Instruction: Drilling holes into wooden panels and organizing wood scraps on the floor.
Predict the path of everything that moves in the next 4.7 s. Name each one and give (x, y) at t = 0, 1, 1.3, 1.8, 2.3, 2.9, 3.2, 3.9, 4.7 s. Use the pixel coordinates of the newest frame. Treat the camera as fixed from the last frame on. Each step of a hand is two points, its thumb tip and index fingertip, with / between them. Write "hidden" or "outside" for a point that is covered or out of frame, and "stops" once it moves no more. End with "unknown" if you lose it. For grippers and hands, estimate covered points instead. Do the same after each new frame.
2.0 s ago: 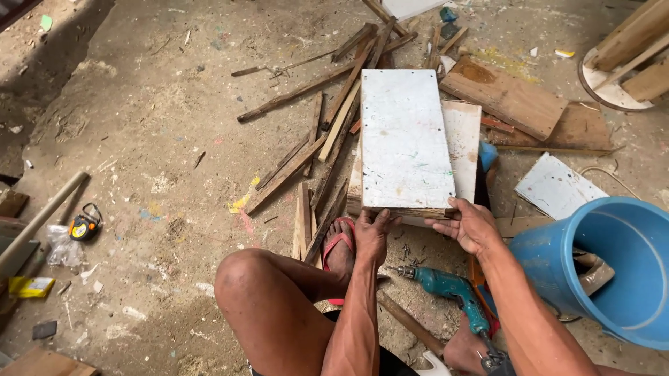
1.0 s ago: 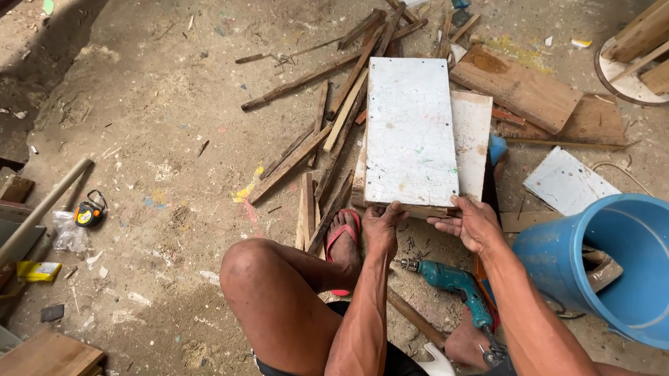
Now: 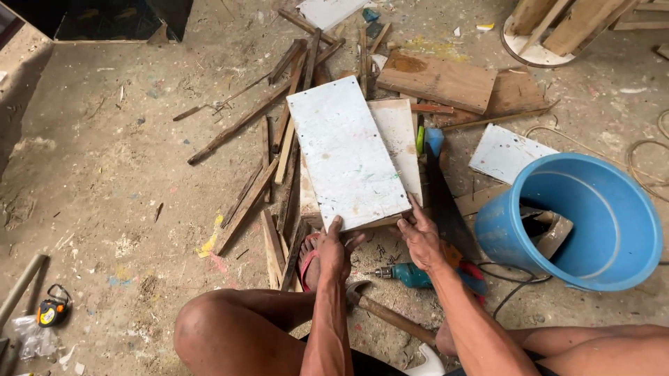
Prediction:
white rectangular wooden panel: (347, 154) (356, 150) (358, 144) (355, 147) (348, 133) (351, 145) (351, 146) (352, 145) (350, 155)
left hand: (336, 221)/(338, 222) (343, 211)/(338, 213) (340, 210)/(324, 212) (332, 215)/(320, 225) (340, 223)/(335, 225) (320, 226)/(313, 223) (323, 225)/(316, 221) (333, 218)/(322, 219) (371, 243)/(371, 234)
right hand: (398, 219)/(412, 190) (404, 200)/(415, 193) (401, 202)/(415, 197) (394, 202)/(408, 196) (386, 212)/(381, 193) (387, 216)/(382, 197) (389, 215)/(385, 197) (403, 214)/(389, 196) (385, 209)/(403, 185)

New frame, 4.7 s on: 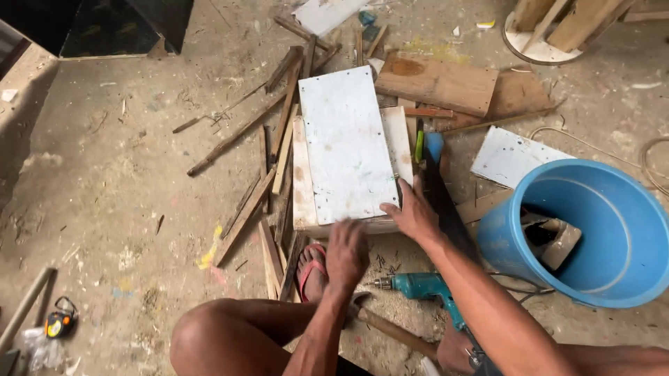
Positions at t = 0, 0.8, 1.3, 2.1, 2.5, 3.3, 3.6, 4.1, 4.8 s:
white rectangular wooden panel: (347, 145) (349, 127) stops
teal electric drill: (421, 285) (421, 285) (421, 285) (425, 271) (412, 280) (466, 223) (432, 189) (427, 187) (393, 177)
left hand: (367, 234)/(368, 225) (373, 251)/(370, 250) (378, 234)/(378, 233) (375, 190)/(378, 188) (378, 193)/(380, 194) (377, 187)/(380, 194) stops
right hand: (381, 200)/(400, 175) (377, 182)/(402, 160) (380, 187)/(405, 162) (443, 271)/(458, 270) (428, 277)/(430, 279) (513, 263)/(496, 219) (476, 226)/(473, 169) (469, 222)/(461, 168) (439, 199)/(410, 150)

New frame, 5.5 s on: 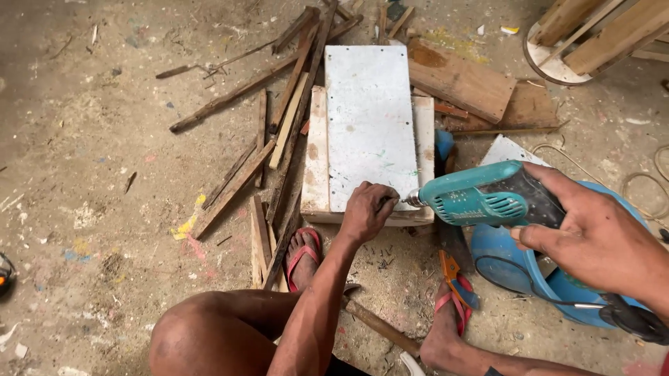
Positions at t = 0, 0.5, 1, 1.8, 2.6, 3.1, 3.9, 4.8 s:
teal electric drill: (486, 196) (478, 201) (474, 203) (459, 197) (448, 200) (451, 204) (442, 202) (558, 197)
left hand: (397, 199)/(394, 203) (391, 201)/(393, 206) (391, 203)/(394, 202) (392, 204)/(395, 203) (389, 202)/(395, 202) (390, 200)/(396, 193) (390, 198)/(394, 193) (383, 196)/(391, 194)
right hand: (527, 241)/(526, 169) (510, 242)/(509, 175) (504, 242)/(506, 177) (492, 233)/(474, 170) (487, 232)/(462, 173) (491, 241)/(467, 179) (481, 237)/(459, 179) (589, 258)/(623, 167)

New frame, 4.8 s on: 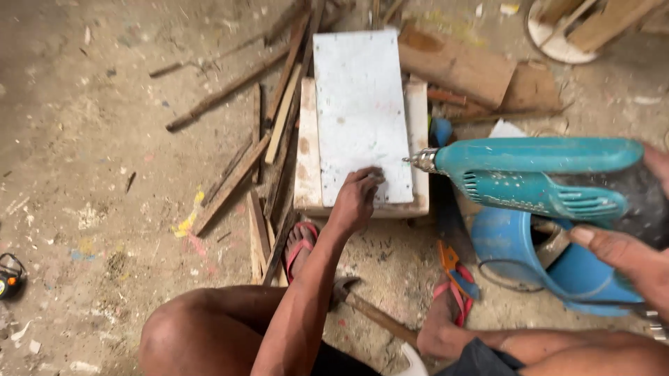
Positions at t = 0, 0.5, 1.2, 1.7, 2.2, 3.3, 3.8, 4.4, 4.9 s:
teal electric drill: (544, 178) (529, 184) (515, 190) (435, 214) (413, 199) (394, 202) (375, 189) (369, 189) (366, 187)
left hand: (377, 184)/(385, 182) (356, 253)/(354, 253) (363, 243)/(362, 236) (345, 195)/(345, 195) (347, 192)/(347, 192) (345, 193)/(348, 193) (335, 193)/(342, 186) (333, 191)/(334, 188) (334, 192)/(335, 189)

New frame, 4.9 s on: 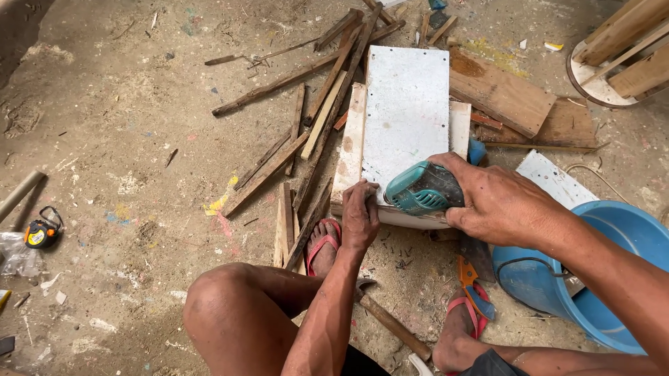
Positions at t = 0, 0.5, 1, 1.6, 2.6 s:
teal electric drill: (423, 189) (419, 190) (457, 200) (461, 281) (503, 286)
left hand: (375, 196)/(377, 193) (375, 196)/(377, 194) (371, 200)/(375, 194) (410, 216)/(408, 222) (383, 291)/(373, 291)
right hand: (460, 217)/(433, 165) (453, 216)/(430, 163) (506, 241)/(478, 160) (474, 304)/(478, 266) (537, 298)/(537, 281)

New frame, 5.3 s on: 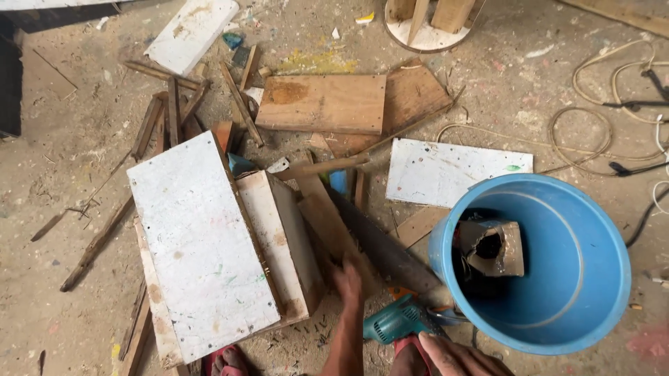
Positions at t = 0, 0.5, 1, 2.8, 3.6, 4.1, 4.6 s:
white rectangular wooden panel: (203, 245) (203, 245) (203, 245) (203, 245) (199, 238) (221, 247) (232, 256)
reddish-brown wooden stick: (319, 167) (408, 94) (412, 85) stops
flat notched wood piece: (330, 221) (355, 188) (367, 195) (344, 113) stops
left hand: (346, 252)/(332, 248) (366, 235)/(347, 226) (363, 241)/(375, 230) (343, 240)/(342, 236) (164, 337)/(177, 328) (169, 293)/(175, 294) (141, 359)/(153, 351)
right hand: (428, 363)/(424, 335) (420, 358)/(418, 337) (417, 366)/(409, 338) outside/(413, 328) (272, 297)/(285, 262) outside/(257, 332) (402, 318)/(420, 292)

